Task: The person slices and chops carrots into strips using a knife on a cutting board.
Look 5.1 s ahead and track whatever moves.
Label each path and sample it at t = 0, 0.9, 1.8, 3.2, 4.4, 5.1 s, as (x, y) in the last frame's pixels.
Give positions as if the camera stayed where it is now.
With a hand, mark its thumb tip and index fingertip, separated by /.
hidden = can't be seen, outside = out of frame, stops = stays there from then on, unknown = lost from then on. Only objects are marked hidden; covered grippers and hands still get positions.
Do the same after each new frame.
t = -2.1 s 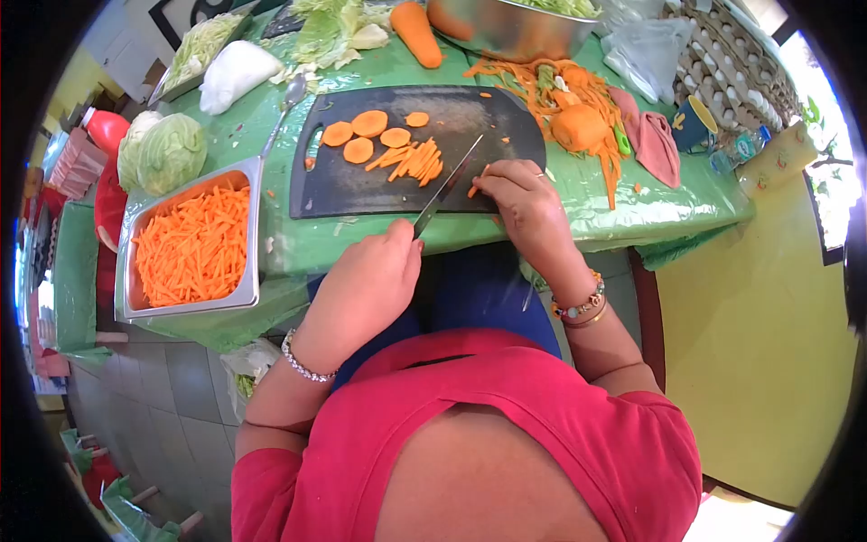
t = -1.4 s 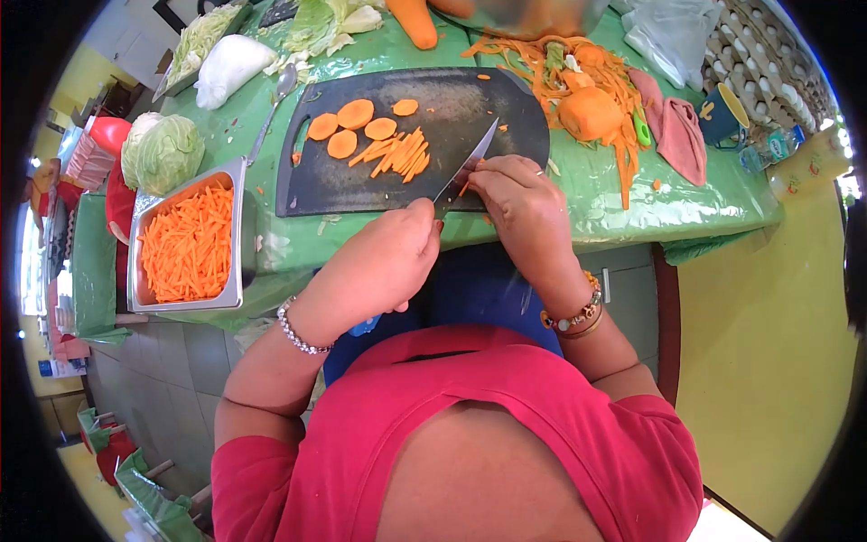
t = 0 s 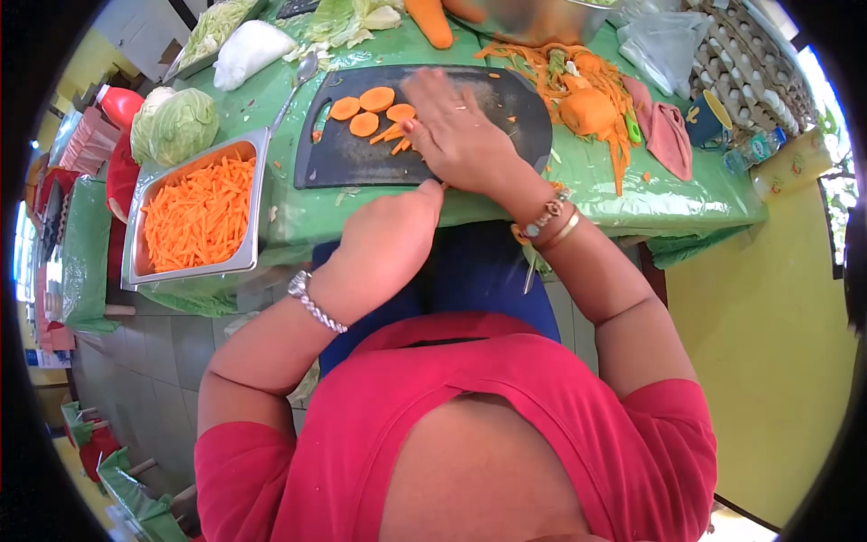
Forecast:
kitchen knife: (444, 184) hidden (429, 155) (327, 212) (454, 156) (467, 153)
small carrot piece: (455, 163) (440, 151) (447, 147) hidden hidden hidden
round carrot slice: (363, 125) (363, 125) (363, 125) (358, 120) (467, 162) (462, 165)
left hand: (429, 207)/(416, 207) (423, 167)/(410, 170) (405, 208)/(387, 210) (320, 270)/(311, 282) (418, 207)/(403, 200) (430, 202)/(423, 200)
right hand: (406, 122)/(408, 75) (465, 138)/(455, 129) (458, 166)/(453, 157) (363, 126)/(360, 119) (475, 184)/(475, 168) (474, 178)/(468, 166)

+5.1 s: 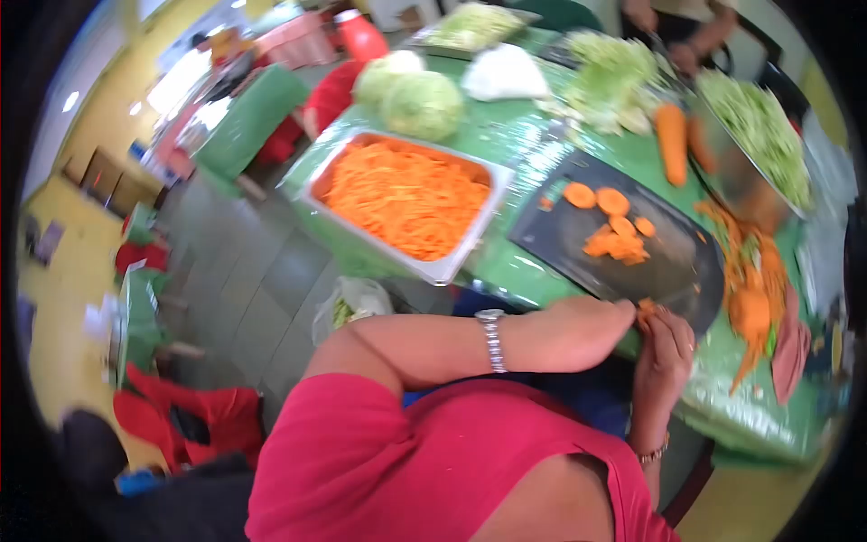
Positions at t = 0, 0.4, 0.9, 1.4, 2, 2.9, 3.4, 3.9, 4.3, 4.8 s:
kitchen knife: (657, 307) (663, 310) (654, 289) (642, 286) (633, 298) (633, 303) (651, 301) (653, 302) (649, 302) (647, 307)
left hand: (611, 329)/(605, 322) (619, 331)/(619, 325) (602, 320)/(600, 309) (606, 325)/(611, 304) (590, 333)/(585, 316) (584, 331)/(578, 321) (600, 331)/(596, 320) (601, 320)/(600, 312) (607, 331)/(599, 320) (601, 338)/(592, 322)

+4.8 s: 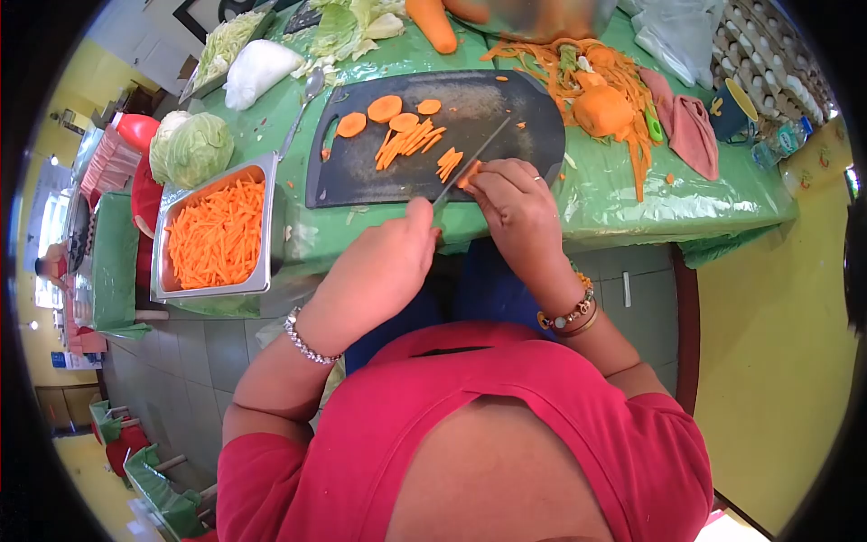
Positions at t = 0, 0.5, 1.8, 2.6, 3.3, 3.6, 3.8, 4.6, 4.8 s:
kitchen knife: (459, 175) (470, 171) (484, 167) (427, 163) (300, 252) (304, 253) (324, 255) (407, 173) (412, 170)
round carrot slice: (470, 175) (474, 176) (473, 177) (451, 168) hidden hidden hidden hidden hidden
round carrot slice: (404, 122) (404, 122) (404, 122) (404, 122) (401, 118) (399, 116) (398, 115) (490, 127) (474, 146)
left hand: (432, 235)/(409, 227) (426, 227)/(418, 222) (451, 223)/(433, 217) (420, 234)/(401, 233) (312, 313)/(303, 326) (313, 314)/(303, 325) (328, 312)/(316, 321) (406, 230)/(391, 227) (406, 224)/(392, 224)
right hand: (471, 191)/(477, 183) (474, 190)/(480, 182) (482, 193)/(478, 182) (461, 182)/(464, 179) (413, 113)/(409, 110) (409, 122)/(414, 111) (398, 125)/(404, 109) (502, 139)/(495, 121) (494, 142)/(476, 131)

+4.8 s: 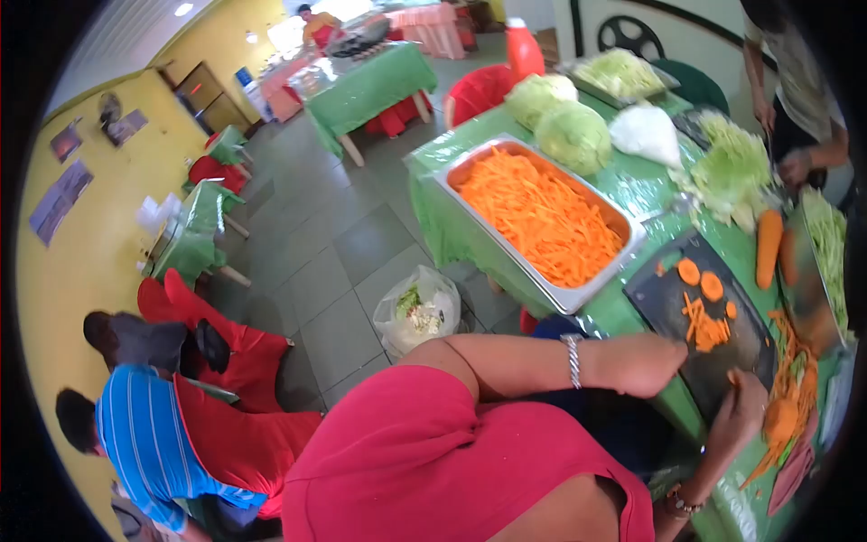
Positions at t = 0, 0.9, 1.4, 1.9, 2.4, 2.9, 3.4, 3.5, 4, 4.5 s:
kitchen knife: (702, 355) (711, 378) (725, 375) (723, 380) (720, 384) (723, 385) (723, 377) (722, 386) stops
round carrot slice: (732, 377) (717, 383) (715, 383) (715, 375) (716, 390) stops
left hand: (666, 378)/(657, 367) (674, 400)/(671, 383) (679, 396)/(679, 386) (690, 400)/(691, 393) (682, 404)/(679, 388) (685, 393)/(683, 382) (686, 390)/(681, 378) (684, 398)/(679, 384) (669, 396)/(672, 386) (680, 403)/(678, 389)
right hand: (740, 387)/(742, 371) (714, 398)/(721, 392) (716, 397)/(721, 388) (716, 397)/(719, 387) (716, 397)/(722, 396) stops

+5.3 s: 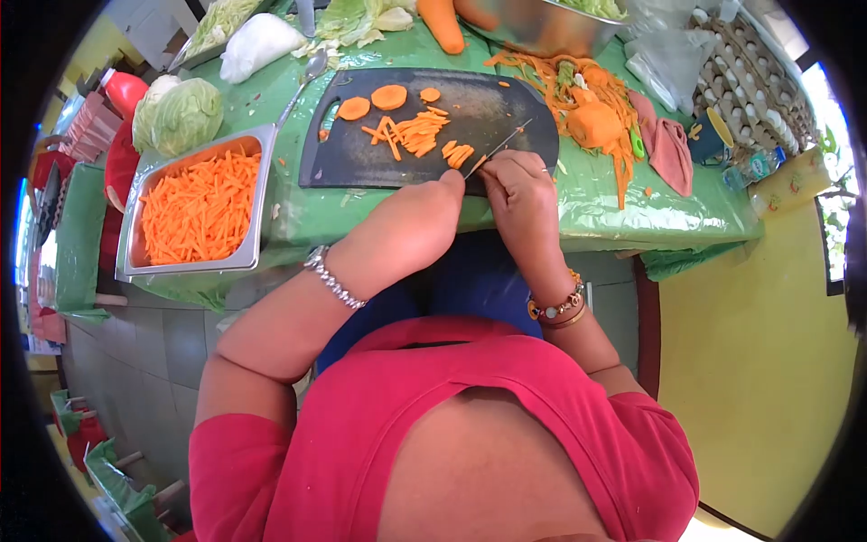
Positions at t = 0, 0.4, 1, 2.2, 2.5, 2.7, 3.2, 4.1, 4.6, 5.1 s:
kitchen knife: (488, 157) (368, 198) (360, 229) (453, 170) (468, 150) (467, 156) (441, 154) (451, 156) (462, 162) (445, 178)
large round carrot slice: (389, 98) (389, 98) hidden (466, 170) stops
left hand: (454, 202)/(438, 200) (358, 257)/(339, 270) (344, 294)/(323, 299) (423, 223)/(404, 220) (438, 194)/(419, 188) (440, 209)/(419, 203) (415, 209)/(397, 204) (423, 210)/(400, 201) (432, 213)/(415, 204) (411, 234)/(393, 227)
right hand: (485, 173)/(485, 168) (436, 148)/(441, 141) (391, 87)/(381, 80) (471, 188)/(475, 171) (472, 187)/(480, 171) unknown

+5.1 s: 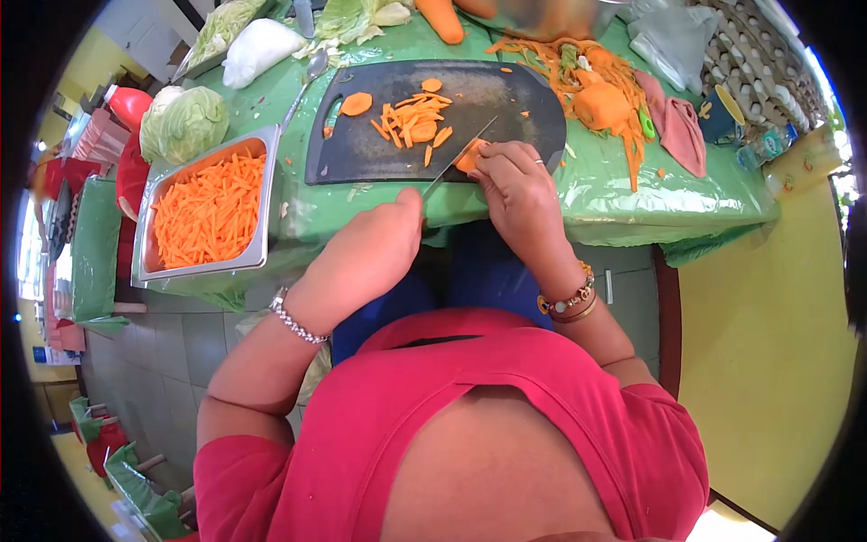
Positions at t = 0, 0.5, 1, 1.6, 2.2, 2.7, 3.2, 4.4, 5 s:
kitchen knife: (450, 167) (454, 152) (448, 158) (459, 148) (460, 146) (480, 135) (464, 156) (469, 151) (458, 170)
left hand: (418, 225)/(399, 219) (428, 209)/(408, 204) (424, 212)/(404, 212) (437, 206)/(416, 202) (435, 212)/(413, 205) (455, 183)/(436, 177) (443, 212)/(420, 206) (444, 212)/(421, 204) (448, 210)/(428, 208)
right hand: (476, 175)/(482, 165) (463, 169)/(473, 165) (473, 162)/(486, 162) (474, 166)/(483, 166) (475, 169)/(482, 160) (475, 170)/(480, 160) (482, 167)/(485, 164) (480, 169)/(491, 164) (420, 73)/(421, 30)

